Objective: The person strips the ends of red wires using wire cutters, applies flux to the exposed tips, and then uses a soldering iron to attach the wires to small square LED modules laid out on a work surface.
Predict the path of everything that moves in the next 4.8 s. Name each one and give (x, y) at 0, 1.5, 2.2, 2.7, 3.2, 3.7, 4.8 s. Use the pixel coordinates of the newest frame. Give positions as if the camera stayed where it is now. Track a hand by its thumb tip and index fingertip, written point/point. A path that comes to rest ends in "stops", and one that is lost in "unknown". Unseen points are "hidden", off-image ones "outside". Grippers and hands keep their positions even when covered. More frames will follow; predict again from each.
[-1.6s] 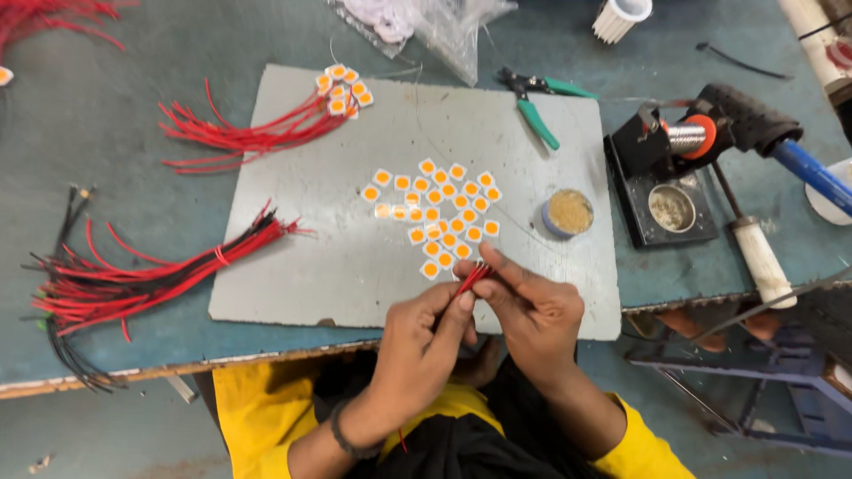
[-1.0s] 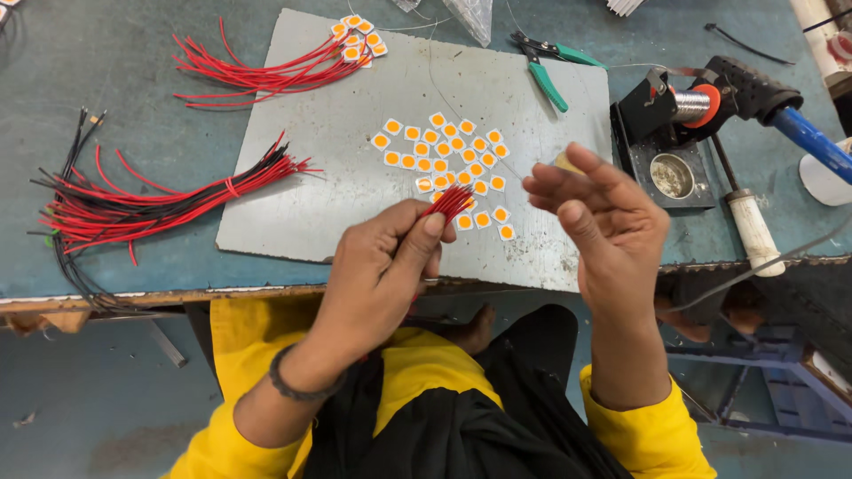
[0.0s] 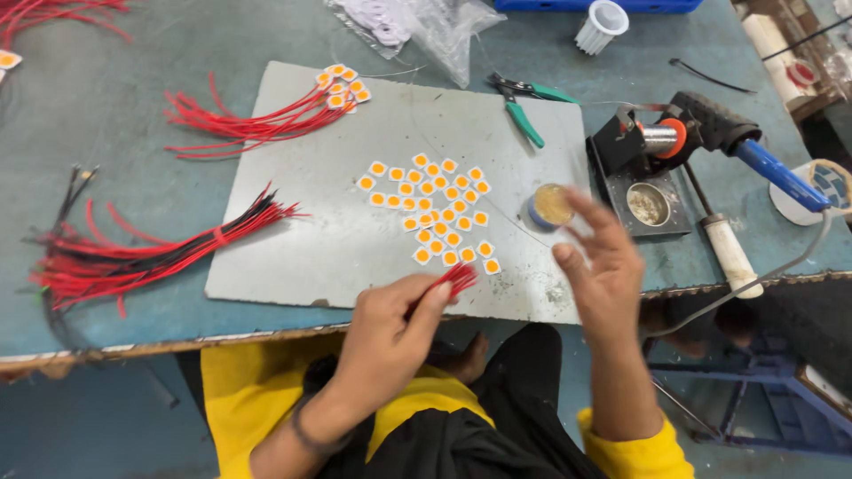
small bunch of red wires: (450, 283) (476, 348) (481, 340) (482, 340) (476, 343) (467, 341) (460, 337)
round blue flux tin: (551, 206) (522, 310) (515, 313) (517, 309) (523, 309) (523, 315) (523, 316)
left hand: (445, 285)/(448, 297) (473, 345)/(445, 373) (473, 336)/(449, 365) (473, 336)/(445, 362) (472, 339)/(444, 365) (471, 340)/(444, 362) (465, 338)/(444, 356)
right hand: (548, 246)/(570, 196) (511, 340)/(583, 300) (503, 340)/(578, 312) (509, 334)/(583, 301) (514, 337)/(591, 301) (512, 340)/(596, 308) (512, 343)/(600, 311)

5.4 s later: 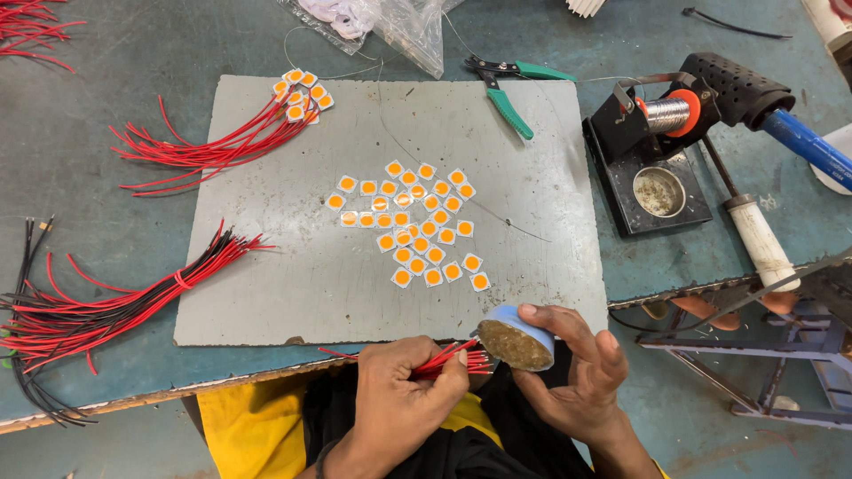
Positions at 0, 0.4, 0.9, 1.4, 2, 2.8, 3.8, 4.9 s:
small bunch of red wires: (446, 361) (444, 353) (432, 359) (420, 370) (499, 416) (434, 369) (442, 360) (436, 358)
round blue flux tin: (515, 338) (513, 336) (518, 329) (495, 344) (589, 403) (506, 342) (502, 339) (492, 348)
left hand: (459, 356)/(429, 384) (455, 354)/(442, 369) (448, 361)/(448, 361) (426, 371)/(414, 389) (504, 415)/(483, 443) (450, 374)/(429, 397) (453, 364)/(455, 371) (445, 356)/(431, 381)
right hand: (511, 359)/(604, 332) (511, 357)/(605, 328) (515, 351)/(611, 320) (493, 368)/(582, 341) (570, 416)/(733, 430) (506, 364)/(603, 345) (498, 358)/(586, 335) (488, 369)/(573, 346)

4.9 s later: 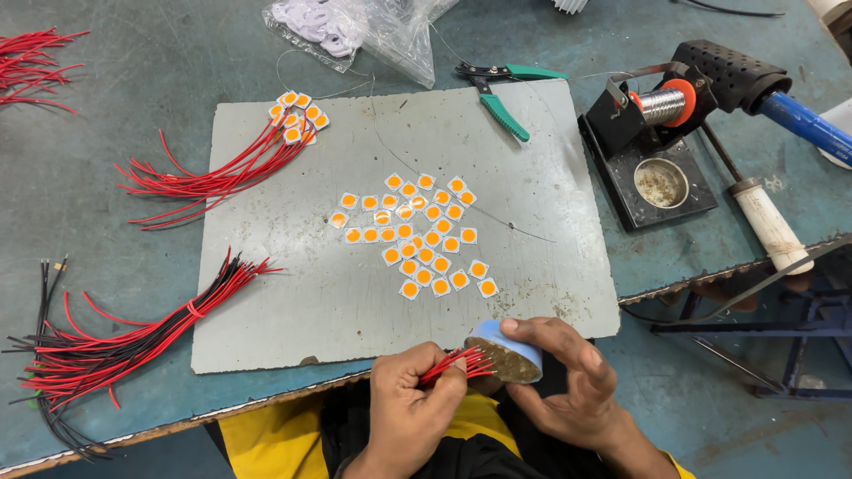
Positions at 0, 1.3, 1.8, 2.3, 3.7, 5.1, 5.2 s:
left hand: (459, 364)/(447, 389) (464, 365)/(450, 390) (462, 366)/(454, 388) (459, 363)/(449, 389) (458, 382)/(450, 396) (463, 371)/(460, 386) (463, 368)/(459, 386)
right hand: (503, 373)/(586, 347) (514, 363)/(603, 338) (505, 374)/(594, 353) (513, 363)/(603, 341) (514, 373)/(610, 354) (515, 369)/(608, 348) (515, 368)/(608, 347)

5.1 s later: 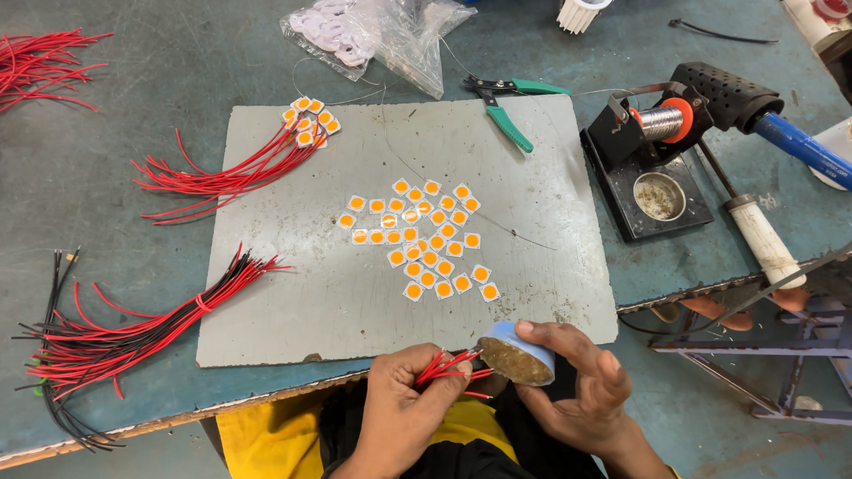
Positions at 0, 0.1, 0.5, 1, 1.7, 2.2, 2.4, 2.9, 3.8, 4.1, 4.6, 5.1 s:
small bunch of red wires: (438, 370) (439, 368) (440, 368) (440, 366) (422, 357) (419, 368) (413, 367) (440, 365) (468, 371) (468, 370) (440, 359) (438, 347)
round blue flux tin: (516, 354) (517, 352) (521, 351) (512, 362) (530, 342) (558, 349) (563, 354) (556, 366) (527, 370) (523, 370) (531, 357) (533, 345)
left hand: (463, 374)/(460, 389) (463, 371)/(459, 388) (463, 372)/(448, 393) (460, 367)/(448, 385) (447, 356)/(427, 382) (451, 371)/(414, 399) (443, 369)/(418, 392) (465, 379)/(464, 374) (484, 383)/(468, 395) (486, 379)/(459, 395) (467, 375)/(456, 385) (463, 361)/(442, 379)
right hand: (514, 374)/(607, 352) (514, 373)/(606, 350) (518, 374)/(612, 351) (510, 382)/(604, 363) (525, 363)/(629, 336) (552, 369)/(677, 354) (556, 373)/(680, 356) (546, 386)/(664, 368) (513, 397)/(609, 368) (509, 397)/(606, 367) (521, 384)/(621, 350) (525, 367)/(631, 335)

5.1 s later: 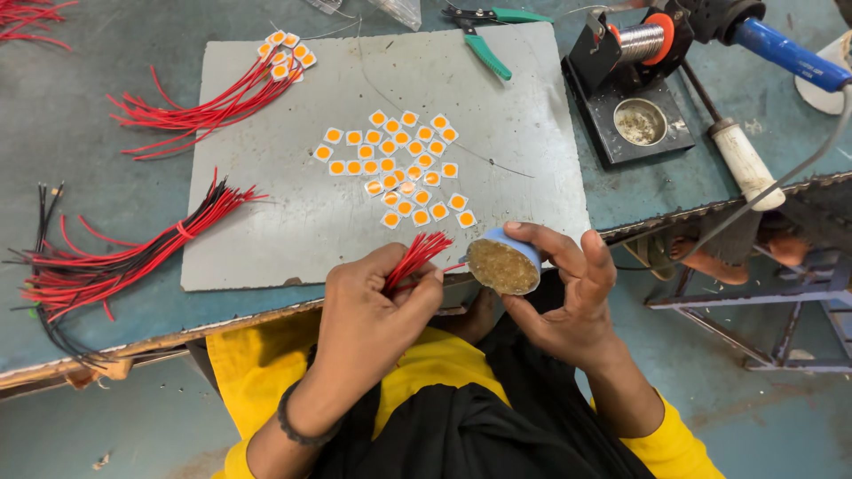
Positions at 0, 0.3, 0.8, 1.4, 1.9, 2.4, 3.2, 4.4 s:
small bunch of red wires: (410, 262) (416, 291) (431, 304) (407, 286) outside (273, 271) (288, 277) (330, 279)
round blue flux tin: (505, 262) (498, 290) (488, 310) (500, 264) (543, 189) (538, 177) stops
square white and orange LED module: (366, 152) (366, 152) (366, 152) (366, 152) (366, 152) (385, 194) (413, 259) (422, 273)
left hand: (434, 274)/(415, 293) (436, 300)/(417, 313) (443, 313)/(422, 322) (423, 302)/(424, 305) (161, 292)/(141, 267) (332, 280)/(322, 273) (362, 298)/(356, 275) (395, 305)/(388, 299)
right hand: (501, 289)/(592, 233) (495, 315)/(588, 267) (488, 337)/(564, 290) (499, 296)/(586, 227) (531, 215)/(603, 126) (340, 181)/(310, 137) (434, 262)/(411, 246) (433, 279)/(431, 264)

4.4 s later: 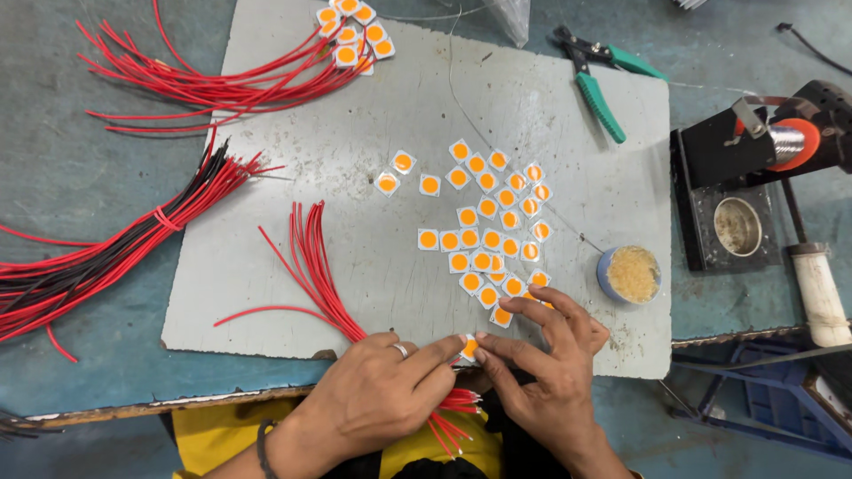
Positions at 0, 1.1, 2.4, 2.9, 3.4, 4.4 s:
small bunch of red wires: (357, 335) (353, 318) (338, 316) hidden hidden (343, 318)
left hand: (435, 385)/(427, 377) (430, 370)/(442, 347) (425, 360)/(423, 352) unknown
right hand: (479, 355)/(482, 340) (792, 334)/(807, 317) (436, 267)/(440, 257) (439, 269)/(441, 259) (444, 292)/(447, 280) (462, 328)/(466, 313)

